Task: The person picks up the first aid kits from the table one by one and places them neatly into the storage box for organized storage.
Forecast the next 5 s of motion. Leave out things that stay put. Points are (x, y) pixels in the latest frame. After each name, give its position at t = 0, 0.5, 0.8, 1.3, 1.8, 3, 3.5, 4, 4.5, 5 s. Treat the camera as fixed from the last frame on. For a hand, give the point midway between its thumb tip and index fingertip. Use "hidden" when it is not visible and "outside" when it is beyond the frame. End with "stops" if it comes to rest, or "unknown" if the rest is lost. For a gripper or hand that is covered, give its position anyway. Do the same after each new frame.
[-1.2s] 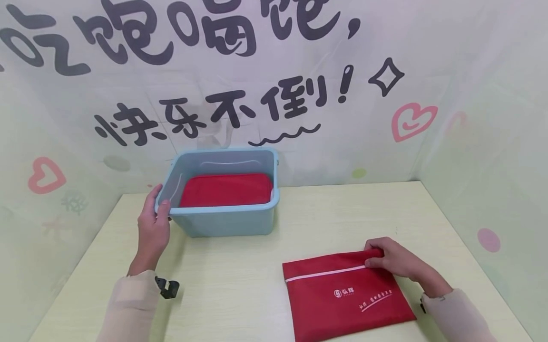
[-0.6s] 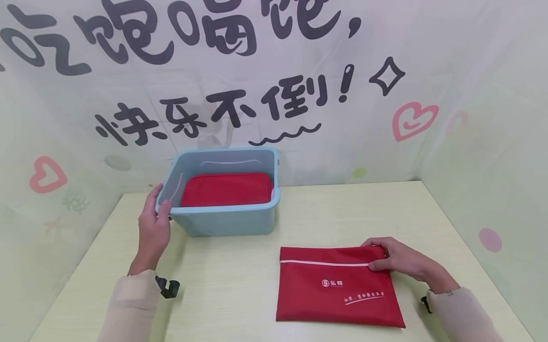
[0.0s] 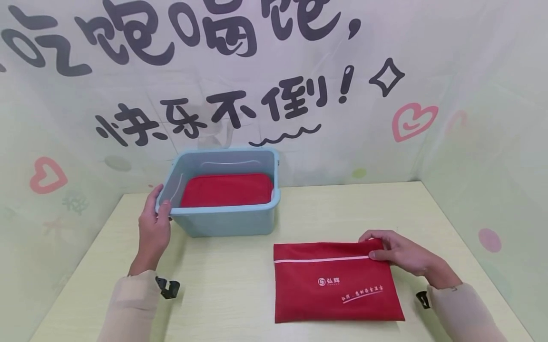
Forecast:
red zippered first aid pouch: (337, 282) (334, 278) (332, 275) (325, 262) (308, 242) (267, 185) (250, 172) (237, 175) stops
right hand: (357, 252) (358, 249) (357, 245) (351, 234) (338, 216) (294, 160) (274, 146) (256, 150) stops

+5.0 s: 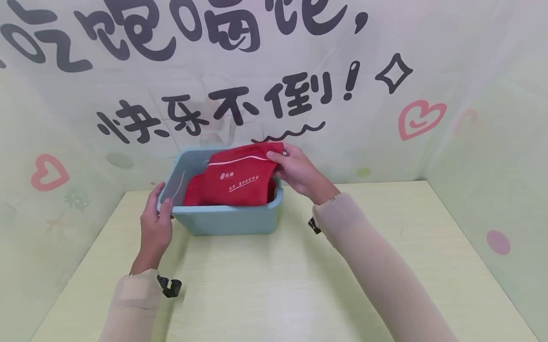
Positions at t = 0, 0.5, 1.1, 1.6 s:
red zippered first aid pouch: (240, 177) (238, 182) (238, 184) (230, 185)
right hand: (257, 149) (264, 153) (267, 160) (260, 164)

